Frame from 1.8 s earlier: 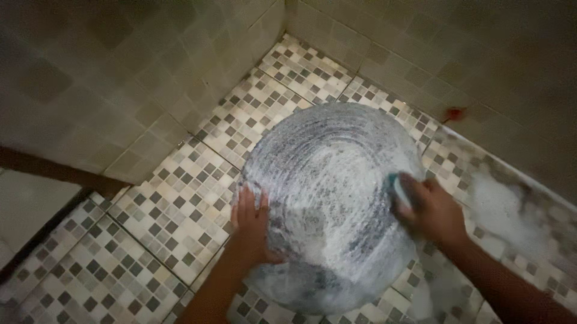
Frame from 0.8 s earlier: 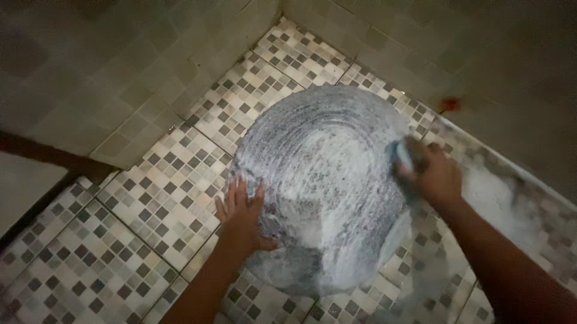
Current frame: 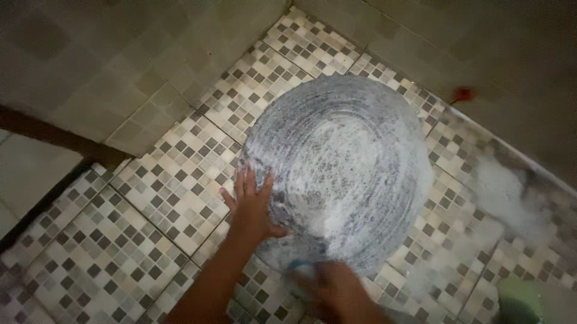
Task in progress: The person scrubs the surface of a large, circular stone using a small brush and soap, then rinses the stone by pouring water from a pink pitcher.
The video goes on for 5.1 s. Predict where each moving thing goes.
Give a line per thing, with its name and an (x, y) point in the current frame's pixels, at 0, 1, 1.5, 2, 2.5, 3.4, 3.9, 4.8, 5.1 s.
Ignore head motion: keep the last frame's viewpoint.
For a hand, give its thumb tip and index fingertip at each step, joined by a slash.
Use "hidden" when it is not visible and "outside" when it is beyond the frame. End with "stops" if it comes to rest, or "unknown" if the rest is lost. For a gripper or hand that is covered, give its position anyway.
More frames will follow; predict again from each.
round gray mat-like slab: (334, 177) (341, 176) (345, 170) (356, 182) (356, 177) (355, 177) (350, 184) (372, 195) (357, 198)
small blue and white scrub brush: (302, 277) (384, 124) (323, 202) (349, 154) (330, 87) (361, 147) (471, 163) (311, 114) (370, 117)
left hand: (287, 238)/(270, 172) (277, 150)/(263, 125) (288, 104)/(295, 94) (298, 117)/(297, 102) (275, 129)/(272, 128) (282, 128)/(278, 124) (276, 131)/(274, 127) (284, 141)/(283, 142) (278, 147)/(277, 145)
right hand: (310, 296)/(298, 268) (377, 132)/(391, 103) (323, 221)/(321, 184) (348, 173)/(352, 137) (324, 92)/(334, 68) (358, 159)/(368, 132) (455, 170)/(481, 145) (308, 128)/(310, 93) (366, 131)/(377, 98)

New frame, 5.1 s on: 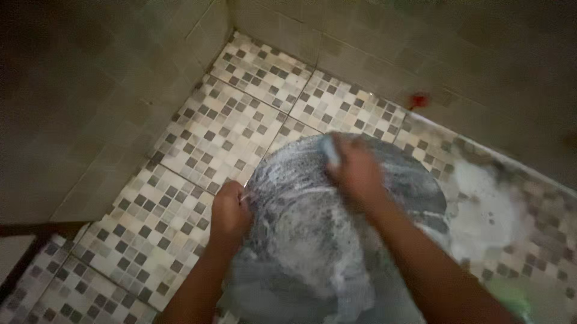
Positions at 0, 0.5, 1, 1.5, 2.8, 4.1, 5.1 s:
round gray mat-like slab: (334, 236) (341, 248) (333, 248) (305, 228) (320, 235) (355, 226) (357, 214)
small blue and white scrub brush: (331, 152) (449, 189) (367, 201) (296, 185) (264, 224) (315, 163) (337, 156)
left hand: (244, 197)/(242, 196) (255, 199)/(249, 196) (253, 208)/(247, 211) (213, 217)/(211, 211) (231, 223)/(215, 232) (241, 214)/(231, 216) (287, 206)/(270, 159)
right hand: (330, 166)/(334, 131) (442, 192)/(468, 167) (361, 216)/(379, 187) (291, 201)/(288, 173) (264, 246)/(254, 212) (313, 179)/(317, 148) (333, 170)/(337, 142)

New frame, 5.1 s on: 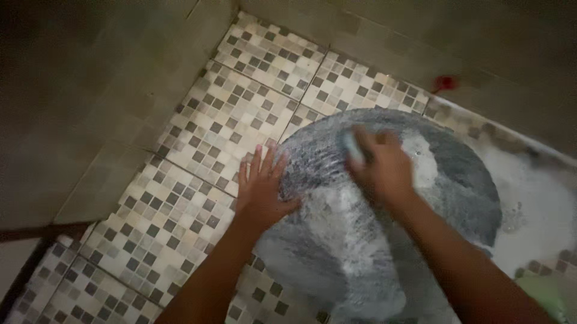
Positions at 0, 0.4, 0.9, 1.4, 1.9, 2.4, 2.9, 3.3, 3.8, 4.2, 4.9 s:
round gray mat-like slab: (375, 211) (366, 210) (370, 209) (365, 208) (365, 206) (370, 203) (364, 207) (363, 208) (365, 206) (361, 205) (369, 207)
small blue and white scrub brush: (354, 148) (497, 182) (315, 166) (462, 195) (487, 198) (331, 213) (473, 223) (450, 233) (365, 268) (490, 250) (328, 241)
left hand: (301, 200)/(284, 152) (298, 199)/(282, 150) (295, 183)/(286, 151) (299, 193)/(287, 154) (305, 213)/(286, 165) (308, 245)/(293, 180) (308, 249)/(294, 185) (307, 250)/(293, 183) (300, 249)/(293, 202) (300, 248)/(293, 202) (306, 284)/(294, 209)
right hand: (350, 163)/(355, 134) (485, 191)/(515, 165) (310, 179)/(316, 149) (452, 204)/(477, 175) (474, 200)/(510, 182) (334, 230)/(338, 198) (467, 237)/(490, 206) (445, 249)/(475, 218) (360, 280)/(364, 246) (481, 261)/(502, 231) (332, 255)/(324, 230)

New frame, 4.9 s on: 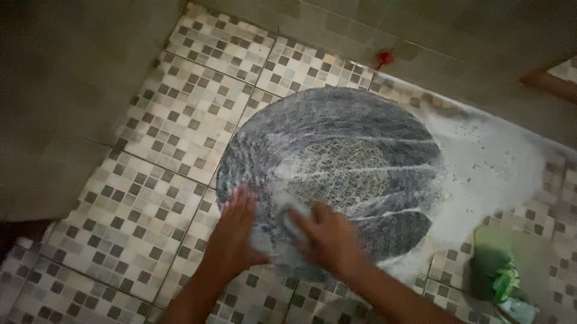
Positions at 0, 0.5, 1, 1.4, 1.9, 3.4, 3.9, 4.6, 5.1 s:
round gray mat-like slab: (328, 182) (323, 180) (329, 182) (325, 180) (326, 178) (341, 190) (333, 180) (342, 174) (340, 185)
small blue and white scrub brush: (292, 221) (440, 176) (326, 161) (337, 148) (444, 134) (248, 163) (325, 98) (492, 173) (386, 171)
left hand: (274, 266)/(255, 194) (268, 259)/(248, 189) (273, 221)/(253, 157) (268, 217)/(252, 155) (269, 203)/(253, 136) (277, 237)/(236, 189) (271, 236)/(235, 186) (268, 215)/(232, 174) (234, 199)/(230, 202)
right hand: (297, 233)/(286, 210) (435, 186)/(455, 157) (325, 177)/(331, 148) (337, 159)/(344, 133) (435, 147)/(463, 116) (248, 181)/(236, 147) (325, 116)/(326, 80) (479, 177)/(506, 160) (379, 184)/(395, 152)

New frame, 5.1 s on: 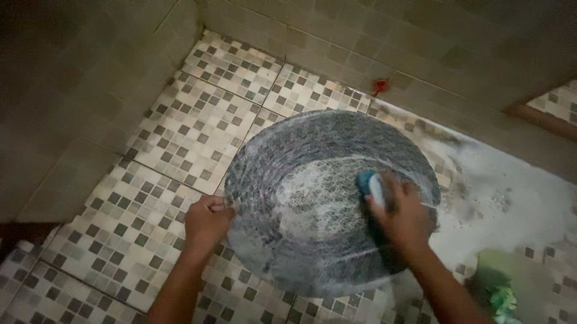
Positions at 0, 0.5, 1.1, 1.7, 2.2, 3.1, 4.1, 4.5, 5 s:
round gray mat-like slab: (331, 201) (299, 196) (292, 200) (298, 206) (300, 201) (310, 203) (285, 217) (285, 218) (286, 213)
small blue and white scrub brush: (373, 189) (373, 241) (272, 295) (354, 188) (342, 200) (404, 142) (249, 234) (313, 143) (392, 167)
left hand: (231, 208)/(228, 211) (219, 132)/(217, 133) (287, 165)/(296, 139) (311, 296)/(283, 230) (318, 293)/(285, 225) (353, 279)/(345, 267) (270, 288)/(268, 277) (257, 283)/(254, 263) (276, 246)/(246, 181)
right hand: (367, 201)/(382, 172) (366, 258)/(381, 222) (331, 249)/(331, 211) (359, 204)/(356, 170) (346, 221)/(344, 183) (396, 150)/(417, 122) (262, 257)/(233, 227) (316, 161)/(309, 128) (389, 182)/(398, 150)

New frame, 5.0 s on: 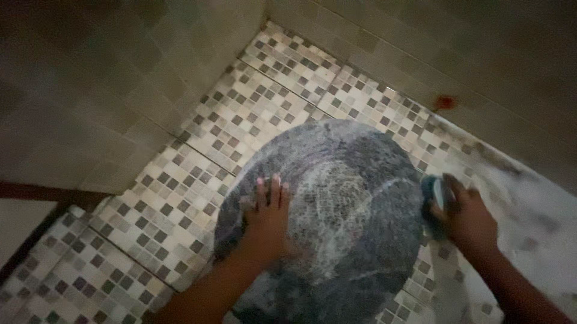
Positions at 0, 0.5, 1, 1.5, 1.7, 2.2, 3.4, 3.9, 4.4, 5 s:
round gray mat-like slab: (318, 222) (322, 226) (318, 228) (331, 221) (326, 218) (320, 220) (325, 207) (335, 211) (337, 213) (332, 215)
small blue and white scrub brush: (436, 194) (318, 227) (464, 186) (331, 232) (382, 208) (467, 221) (391, 119) (460, 152) (311, 180) (453, 154)
left hand: (304, 253)/(284, 183) (296, 255)/(286, 190) (302, 263)/(287, 193) (284, 215)/(259, 176) (268, 194)/(242, 164) (255, 154)/(252, 154) (298, 223)/(270, 179) (303, 225)/(278, 180) (303, 225)/(270, 179) (298, 227)/(259, 181)
right hand: (430, 209)/(446, 178) (322, 242)/(312, 212) (453, 189)/(474, 176) (337, 257)/(329, 216) (380, 227)/(389, 192) (455, 228)/(483, 207) (387, 133)/(400, 101) (450, 165)/(471, 139) (316, 193)/(304, 168) (444, 168)/(462, 138)

